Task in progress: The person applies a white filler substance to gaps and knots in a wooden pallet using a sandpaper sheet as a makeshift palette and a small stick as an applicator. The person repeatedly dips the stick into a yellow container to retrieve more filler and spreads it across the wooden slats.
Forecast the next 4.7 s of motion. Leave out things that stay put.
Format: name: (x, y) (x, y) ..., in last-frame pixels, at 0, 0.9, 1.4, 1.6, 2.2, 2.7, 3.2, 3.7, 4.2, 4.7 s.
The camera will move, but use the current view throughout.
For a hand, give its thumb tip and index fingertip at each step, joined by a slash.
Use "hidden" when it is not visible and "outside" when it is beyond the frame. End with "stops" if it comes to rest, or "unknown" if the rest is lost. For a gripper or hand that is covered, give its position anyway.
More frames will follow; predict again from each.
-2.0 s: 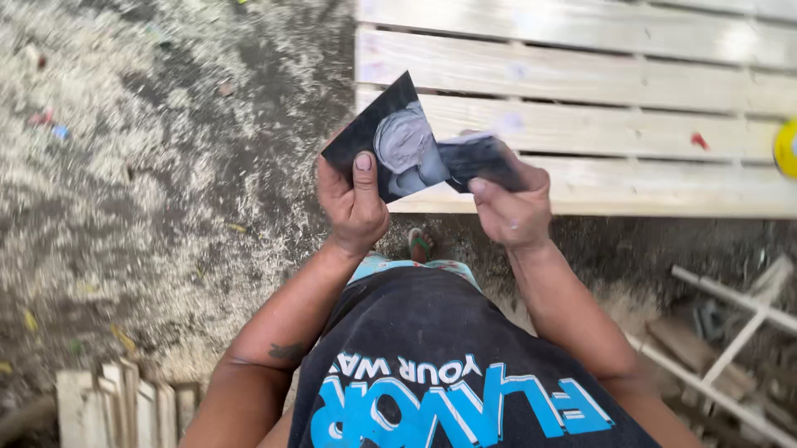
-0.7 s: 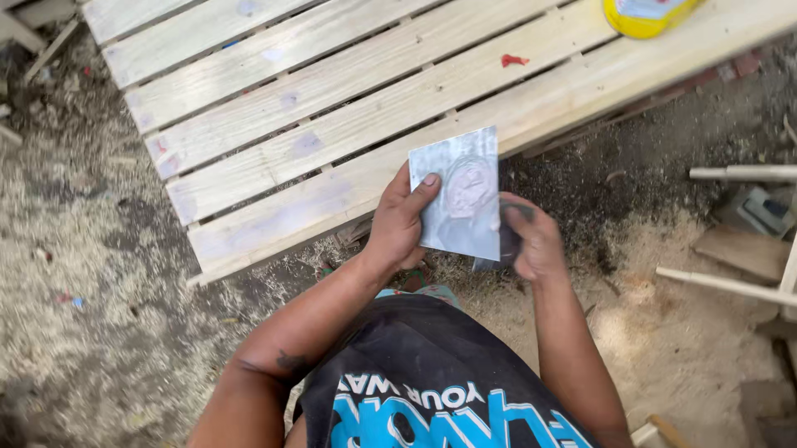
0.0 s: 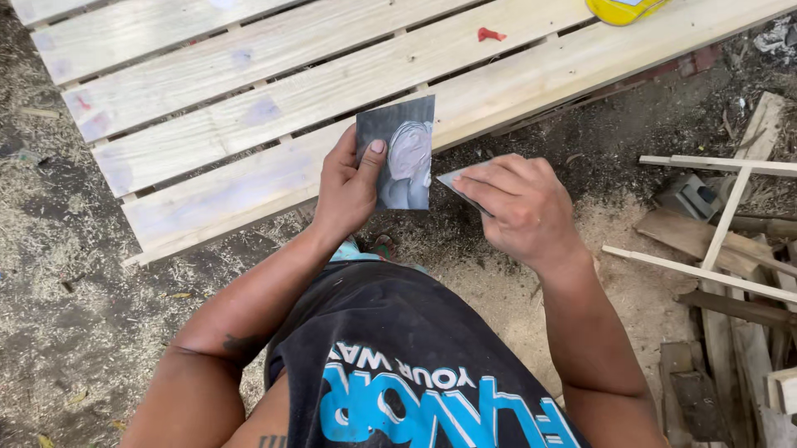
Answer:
large metal sheet with a blob of filler: (396, 153) (199, 147) (252, 173) (269, 177) (301, 180) (403, 170) (393, 168) (267, 206) (244, 197) (201, 230)
small metal scraper blade: (468, 183) (432, 178) (421, 173) (432, 161) (437, 160) (451, 191) (448, 239) (277, 288) (284, 281) (308, 206)
left hand: (381, 141)/(386, 120) (169, 138)/(171, 106) (228, 163)/(227, 137) (251, 171)/(247, 144) (279, 168)/(277, 145) (388, 165)/(384, 152) (371, 165)/(373, 137) (237, 196)/(257, 170) (208, 199)/(224, 171) (185, 212)/(211, 198)
right hand: (484, 191)/(456, 177) (439, 179)/(450, 172) (421, 177)/(426, 167) (426, 162)/(438, 153) (433, 171)/(444, 158) (447, 215)/(471, 193) (449, 251)/(436, 232) (294, 303)/(276, 286) (285, 291)/(274, 274) (300, 213)/(315, 198)

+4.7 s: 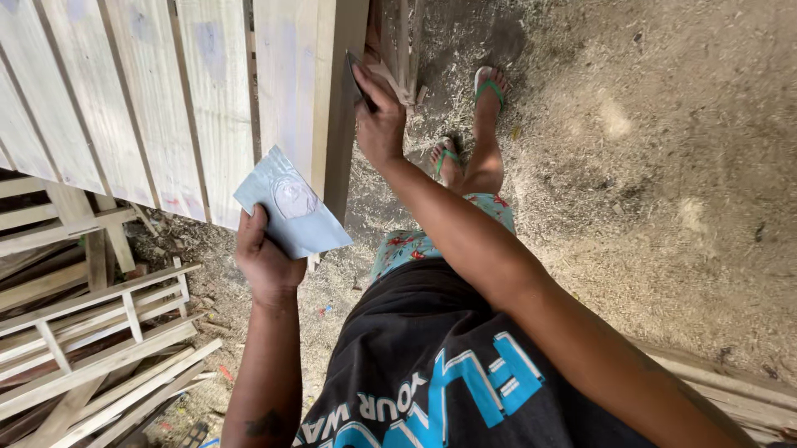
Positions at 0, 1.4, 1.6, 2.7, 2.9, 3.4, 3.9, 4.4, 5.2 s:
large metal sheet with a blob of filler: (290, 205) (287, 209) (277, 223) (272, 373) (271, 383) (266, 374) (257, 383) (273, 373) (272, 377)
small metal scraper blade: (359, 82) (363, 163) (365, 224) (361, 235) (343, 239) (352, 224) (365, 214) (344, 234) (350, 224)
left hand: (257, 206)/(265, 174) (263, 223)/(249, 189) (249, 247)/(229, 217) (251, 399)/(235, 378) (256, 407)/(243, 391) (250, 397)/(242, 381) (244, 402)/(238, 386) (256, 387)/(249, 373) (258, 388)/(251, 374)
right hand: (361, 98)/(352, 66) (370, 173)/(354, 145) (372, 241)/(353, 216) (372, 240)/(365, 226) (343, 252)/(338, 234) (352, 236)/(346, 220) (373, 224)/(368, 205) (362, 241)/(350, 232) (354, 234)/(341, 234)

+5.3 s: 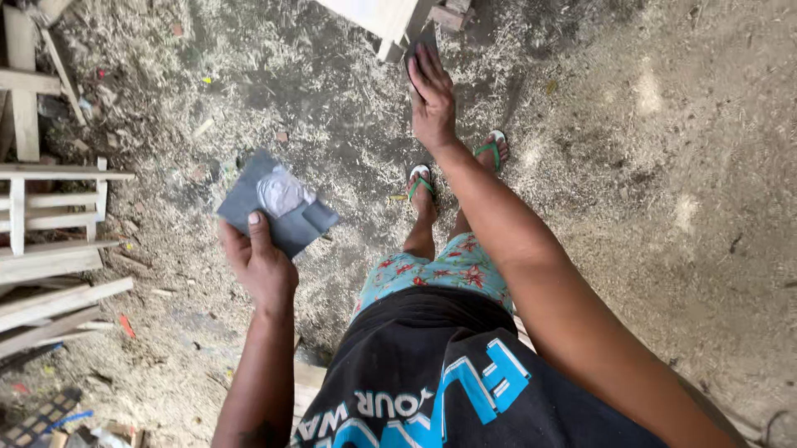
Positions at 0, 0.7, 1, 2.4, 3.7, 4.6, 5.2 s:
large metal sheet with a blob of filler: (276, 204) (427, 109) (576, 58) hidden hidden hidden hidden
small metal scraper blade: (421, 52) (524, 151) (733, 112) hidden outside outside hidden
left hand: (253, 211)/(245, 192) (388, 128)/(379, 95) (516, 68)/(502, 10) unknown
right hand: (410, 77)/(395, 62) (518, 176)/(510, 146) (739, 132)/(771, 76) unknown

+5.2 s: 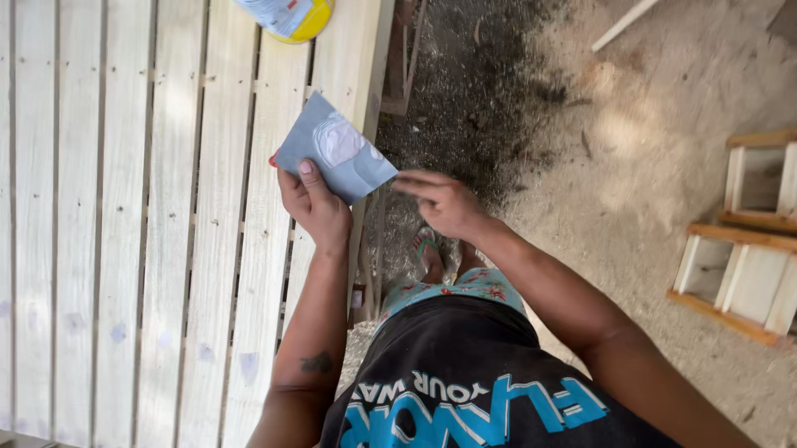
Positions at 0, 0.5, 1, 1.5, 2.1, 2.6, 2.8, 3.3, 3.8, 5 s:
large metal sheet with a blob of filler: (333, 149) (275, 111) (249, 330) (287, 389) (360, 347) (402, 364) (397, 354) (382, 383) (383, 390) (376, 397)
small metal scraper blade: (408, 185) (400, 174) (289, 216) (231, 219) (264, 231) (282, 247) (279, 282) (287, 295) (285, 291) (290, 284)
left hand: (303, 166)/(305, 147) (245, 136)/(244, 115) (245, 353)/(233, 341) (292, 417)/(281, 395) (373, 372)/(355, 364) (428, 382)/(406, 381) (424, 373)/(402, 373) (407, 399)/(387, 400) (409, 401)/(394, 406) (392, 407)/(382, 415)
right hand: (427, 201)/(397, 187) (416, 175)/(385, 177) (318, 225)/(310, 244) (249, 204)/(241, 226) (279, 218)/(281, 240) (292, 229)/(300, 250) (291, 272)/(301, 286) (300, 282)/(306, 300) (283, 280)/(297, 289) (298, 273)/(313, 287)

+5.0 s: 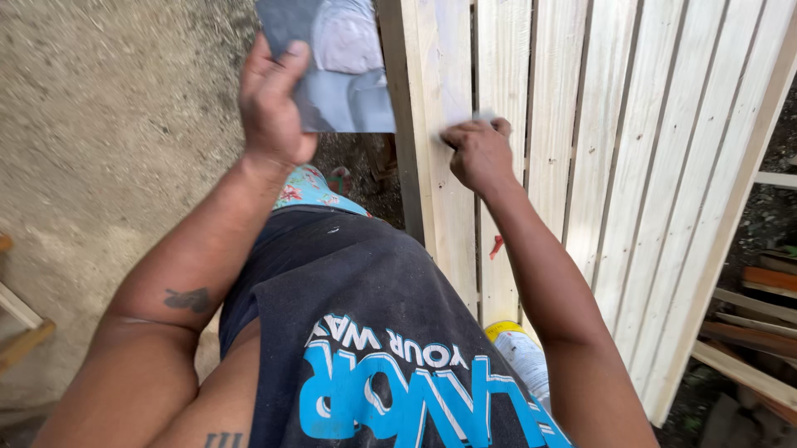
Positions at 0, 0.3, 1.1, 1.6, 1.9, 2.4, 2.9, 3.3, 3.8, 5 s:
large metal sheet with a blob of filler: (330, 56) (458, 66) outside outside outside (310, 31) (517, 126) (548, 191) (525, 176) (366, 62)
small metal scraper blade: (471, 126) (550, 144) (466, 81) (457, 65) (454, 136) (446, 73) (585, 209) (560, 249) (501, 229) (462, 210)
left hand: (298, 51)/(306, 19) (423, 69)/(431, 27) outside outside outside (268, 8)/outside (486, 118)/(497, 70) (533, 178)/(551, 140) (500, 155)/(502, 125) (344, 41)/(347, 22)
right hand: (463, 143)/(442, 124) (543, 173)/(570, 129) (483, 92)/(459, 77) (448, 97)/(434, 64) (470, 147)/(450, 137) (458, 79)/(433, 78) (569, 230)/(610, 199) (562, 265)/(573, 238) (504, 245)/(492, 222) (471, 223)/(453, 205)

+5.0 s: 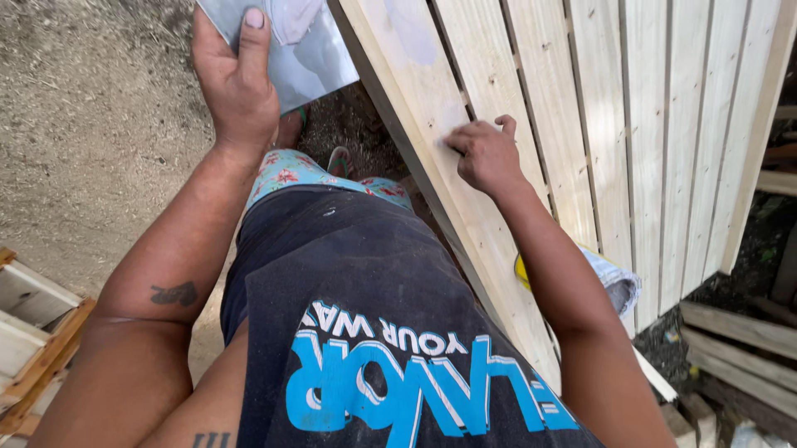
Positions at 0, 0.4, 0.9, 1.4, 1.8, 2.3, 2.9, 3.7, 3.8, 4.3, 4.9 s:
large metal sheet with a blob of filler: (289, 37) (292, 122) (341, 196) (496, 157) (507, 93) (530, 175) (561, 114) outside outside outside outside
small metal scraper blade: (458, 142) (459, 145) (470, 137) (557, 201) (579, 167) (613, 133) (624, 70) (562, 94) (545, 98) (509, 104) (476, 115)
left hand: (255, 26)/(250, 0) (262, 121)/(250, 90) (314, 207)/(305, 174) (462, 170)/(463, 131) (471, 100)/(480, 53) (538, 116)/(554, 95) (556, 67)/(567, 47) outside outside outside outside
right hand: (472, 152)/(448, 140) (459, 176)/(435, 152) (466, 160)/(437, 149) (537, 220)/(585, 199) (563, 184)/(604, 157) (727, 88)/(701, 6) (651, 53)/(600, 14) (571, 118)/(564, 85) (548, 119)/(541, 97) (497, 114)/(493, 91) (483, 127)/(472, 109)

